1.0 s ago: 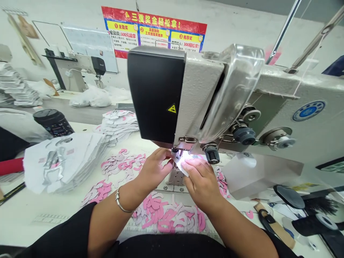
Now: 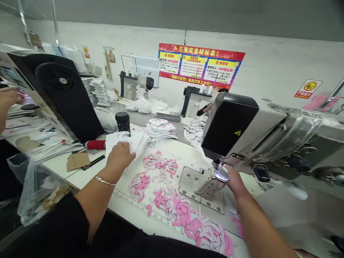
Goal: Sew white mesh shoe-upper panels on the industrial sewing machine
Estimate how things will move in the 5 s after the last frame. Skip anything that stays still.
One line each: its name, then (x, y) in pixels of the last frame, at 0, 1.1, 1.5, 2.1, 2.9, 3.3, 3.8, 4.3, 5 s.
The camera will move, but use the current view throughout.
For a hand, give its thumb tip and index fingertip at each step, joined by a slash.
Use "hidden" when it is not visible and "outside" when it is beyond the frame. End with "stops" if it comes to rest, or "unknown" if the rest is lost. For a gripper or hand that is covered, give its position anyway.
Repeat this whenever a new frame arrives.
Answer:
white mesh shoe-upper panel: (123, 142) (238, 204) (240, 191) (234, 189) (243, 188) (243, 188) (243, 188) (236, 176) (234, 176)
curved pink trim piece: hidden hidden hidden hidden (182, 187) (212, 195) (212, 197) (214, 174) (215, 176)
left hand: (134, 152)/(129, 146) (203, 175)/(197, 176) (212, 169)/(203, 168) (179, 191)/(181, 187) (182, 189)/(182, 187) (206, 205)/(209, 206) (215, 197)/(209, 197) (216, 171)/(212, 172) (214, 176)/(210, 177)
right hand: (218, 166)/(218, 165) (251, 196)/(250, 202) (246, 180)/(247, 182) (256, 206)/(255, 207) (254, 213)/(252, 214) (218, 206)/(215, 214) (213, 206)/(217, 213) (222, 182)/(220, 176) (222, 186)/(221, 180)

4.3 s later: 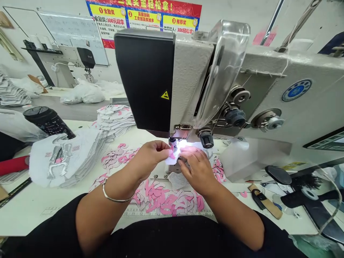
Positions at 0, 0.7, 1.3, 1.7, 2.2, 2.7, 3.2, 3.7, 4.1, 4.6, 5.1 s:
white mesh shoe-upper panel: (187, 152) (186, 152) (186, 151) (183, 153) (183, 154) (182, 155) (181, 155) (180, 157) stops
curved pink trim piece: (173, 154) (174, 156) (174, 156) (175, 158) (177, 155) (178, 154) (176, 153) (177, 154) (178, 153) (179, 150) (178, 148)
left hand: (173, 151)/(171, 153) (173, 156)/(170, 158) (173, 154)/(169, 155) (176, 157)/(174, 154) (178, 152)/(177, 152) (179, 151)/(177, 153) (178, 151)/(178, 152) (179, 152)/(177, 152) (179, 151)/(177, 153) (179, 151)/(176, 152) (175, 149)/(171, 151)
right hand: (181, 160)/(178, 155) (182, 163)/(179, 159) (181, 163)/(174, 161) (183, 166)/(177, 165) (186, 161)/(179, 161) (185, 159)/(179, 160) (185, 159)/(180, 160) (185, 159)/(180, 160) (186, 158)/(180, 158) (185, 157)/(179, 154) (184, 157)/(178, 151)

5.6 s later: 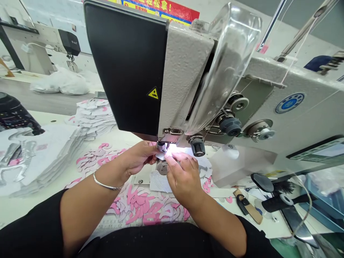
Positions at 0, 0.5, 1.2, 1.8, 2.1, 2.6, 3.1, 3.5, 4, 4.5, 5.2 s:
white mesh shoe-upper panel: (177, 166) (174, 168) (180, 161) (184, 160) (185, 160) (185, 160) (176, 157) (173, 159) (171, 162) stops
curved pink trim piece: hidden hidden hidden hidden (161, 195) (153, 203) (159, 161) (162, 162) stops
left hand: (167, 148)/(160, 154) (159, 148)/(155, 156) (161, 158)/(155, 161) (157, 156)/(153, 158) (154, 171)/(149, 173) (159, 197)/(156, 199) (158, 156)/(156, 159) (163, 156)/(156, 160) (164, 156)/(156, 159) (163, 157)/(157, 158) (166, 156)/(160, 150)
right hand: (170, 167)/(166, 156) (174, 165)/(169, 158) (186, 191)/(178, 188) (169, 195)/(168, 192) (159, 197)/(162, 195) (162, 200)/(156, 200) (176, 168)/(173, 159) (172, 172)/(172, 162) (171, 174)/(170, 165) (176, 172)/(165, 168) (179, 169)/(166, 167)

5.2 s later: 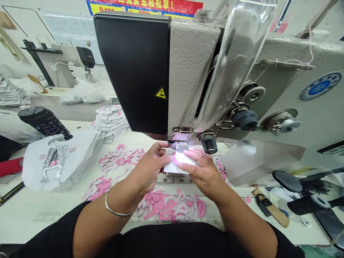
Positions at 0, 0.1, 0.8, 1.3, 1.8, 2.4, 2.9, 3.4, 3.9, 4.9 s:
white mesh shoe-upper panel: (182, 160) (182, 159) (183, 159) (182, 158) (183, 157) (183, 157) (185, 156) (184, 158) (185, 154) (180, 171)
curved pink trim piece: (175, 160) (176, 158) (179, 156) (178, 155) (179, 155) (178, 154) (176, 152) hidden hidden (155, 183)
left hand: (177, 155)/(171, 149) (178, 153)/(172, 150) (180, 153)/(176, 149) (177, 154)/(175, 149) (178, 154)/(176, 150) (178, 153)/(175, 150) (175, 152)/(172, 149) (176, 152)/(173, 150) (175, 148)/(173, 154) (146, 141)/(155, 149)
right hand: (191, 167)/(178, 165) (191, 166)/(180, 164) (191, 163)/(183, 162) (192, 162)/(183, 160) (191, 163)/(183, 160) (191, 164)/(181, 160) (190, 167)/(178, 157) (188, 168)/(177, 156) (188, 165)/(182, 155) (191, 174)/(175, 170)

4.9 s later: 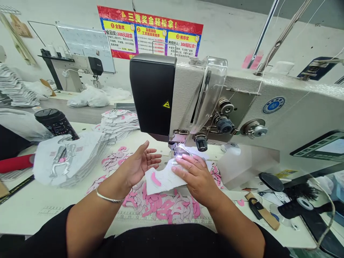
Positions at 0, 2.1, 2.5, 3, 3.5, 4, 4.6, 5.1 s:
white mesh shoe-upper panel: (177, 171) (178, 164) (181, 159) (180, 160) (173, 164) (173, 163) (180, 163) (180, 163)
curved pink trim piece: (155, 179) (164, 187) (165, 185) (165, 183) (161, 186) (160, 186) (162, 184) (162, 184)
small pink trim piece: hidden hidden (169, 160) (165, 159) (120, 152) hidden hidden hidden
right hand: (188, 173)/(173, 168) (184, 174)/(177, 168) (184, 169)/(178, 165) (184, 170)/(179, 165) (183, 172)/(178, 166) (183, 171)/(178, 166) (172, 192)/(169, 183) (177, 191)/(179, 198)

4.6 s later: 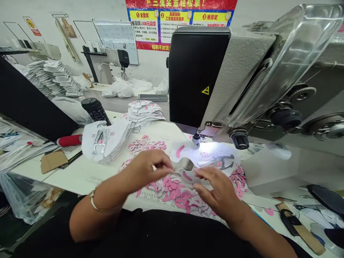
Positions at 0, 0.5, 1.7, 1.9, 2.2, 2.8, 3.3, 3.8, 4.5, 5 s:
curved pink trim piece: (180, 150) (180, 150) (180, 150) (180, 150) (180, 150) hidden hidden hidden (182, 160) (185, 157)
curved pink trim piece: (187, 176) (187, 176) (187, 176) (187, 176) (187, 176) (187, 176) (187, 177) (188, 175) (196, 184) (201, 179)
small pink trim piece: hidden hidden (147, 142) (155, 145) (191, 186) (192, 157) (195, 155) (197, 155) (199, 154) (202, 150)
left hand: (173, 169)/(169, 170) (152, 149)/(152, 148) (147, 150)/(150, 142) (155, 147)/(157, 146) (191, 189)/(191, 184) (193, 154)/(187, 155) (195, 151)/(191, 152) (196, 151)/(193, 153) (200, 151)/(197, 148) (203, 147)/(201, 145)
right hand: (196, 185)/(194, 176) (200, 184)/(202, 192) (196, 184)/(196, 190) (196, 183)/(195, 186) (196, 185)/(190, 183) (205, 168)/(203, 159) (205, 165)/(202, 158) (205, 166)/(198, 158) (209, 160)/(203, 159) (211, 155)/(204, 155)

